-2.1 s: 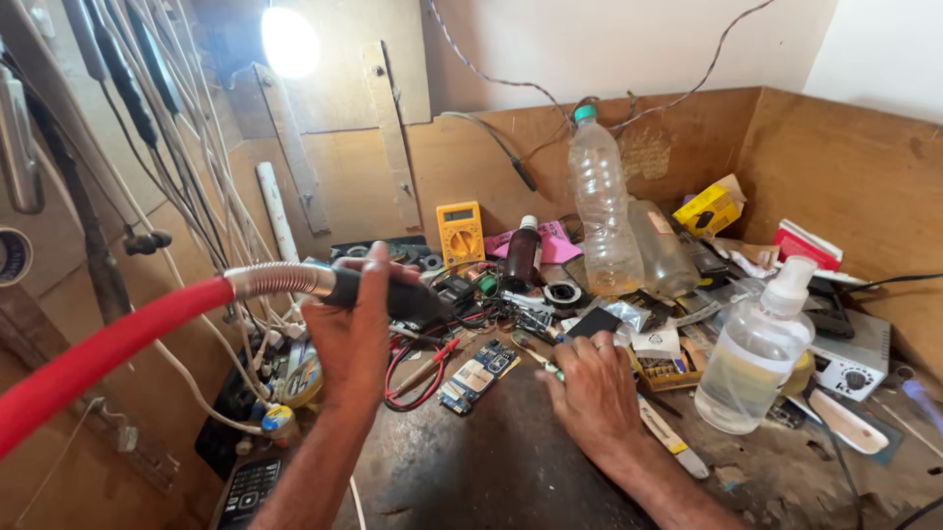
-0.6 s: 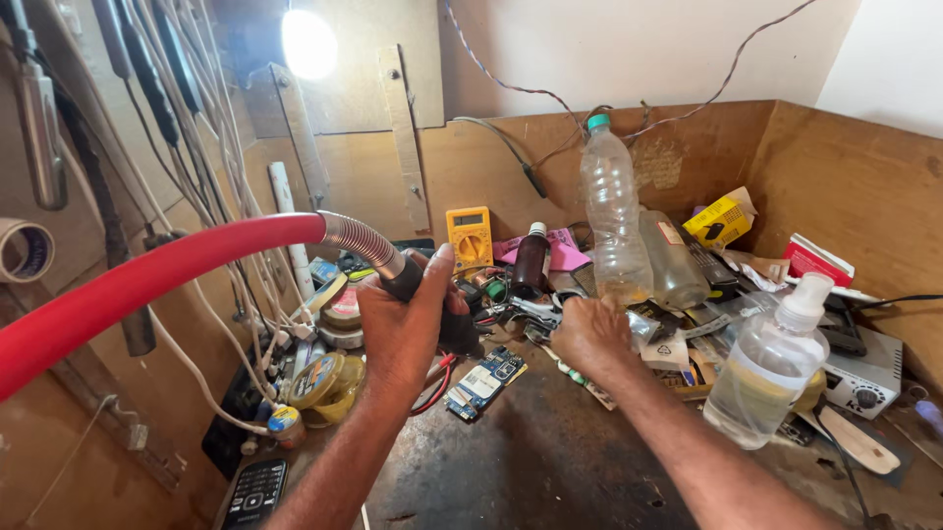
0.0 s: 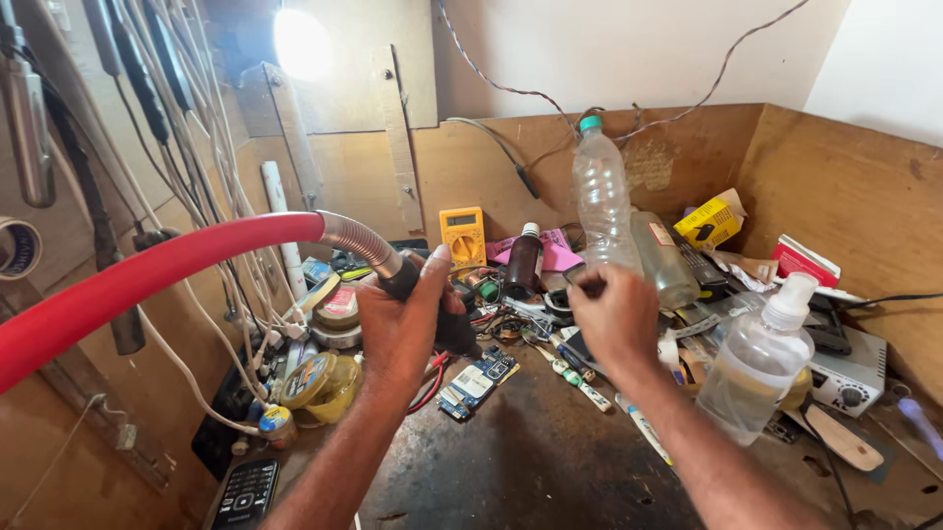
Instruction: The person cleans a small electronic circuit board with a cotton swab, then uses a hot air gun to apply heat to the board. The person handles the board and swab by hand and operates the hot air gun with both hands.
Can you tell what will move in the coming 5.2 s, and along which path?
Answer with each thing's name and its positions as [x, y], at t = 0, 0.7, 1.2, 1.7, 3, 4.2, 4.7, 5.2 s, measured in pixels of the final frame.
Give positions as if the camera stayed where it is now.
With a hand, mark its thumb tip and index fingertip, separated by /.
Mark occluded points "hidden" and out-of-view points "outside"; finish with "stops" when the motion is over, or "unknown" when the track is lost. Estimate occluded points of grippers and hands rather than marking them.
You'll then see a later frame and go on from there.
hot air gun with black handle and red hose: [423, 300] [468, 295] [466, 294] [469, 284] [459, 283] [464, 281] [465, 281] [458, 284]
left hand: [443, 255]/[446, 286] [492, 242]/[487, 279] [488, 244]/[486, 281] [489, 237]/[488, 266] [479, 237]/[478, 265] stops
right hand: [573, 287]/[579, 285] [573, 330]/[584, 314] [577, 330]/[585, 316] [578, 328]/[587, 317] [582, 326]/[593, 315] stops

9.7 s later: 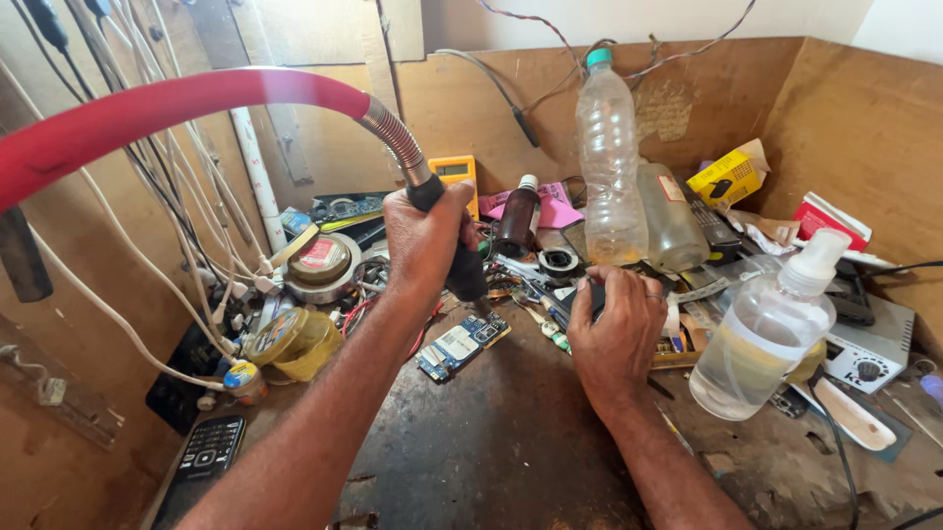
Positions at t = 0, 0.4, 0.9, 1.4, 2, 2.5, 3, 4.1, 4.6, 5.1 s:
left hand: [473, 182]/[473, 209] [478, 192]/[474, 220] [479, 192]/[477, 221] [464, 195]/[464, 224] [468, 197]/[463, 225] [469, 194]/[466, 222] [472, 195]/[466, 226] [468, 195]/[466, 223] [468, 188]/[466, 220] [465, 199]/[461, 230]

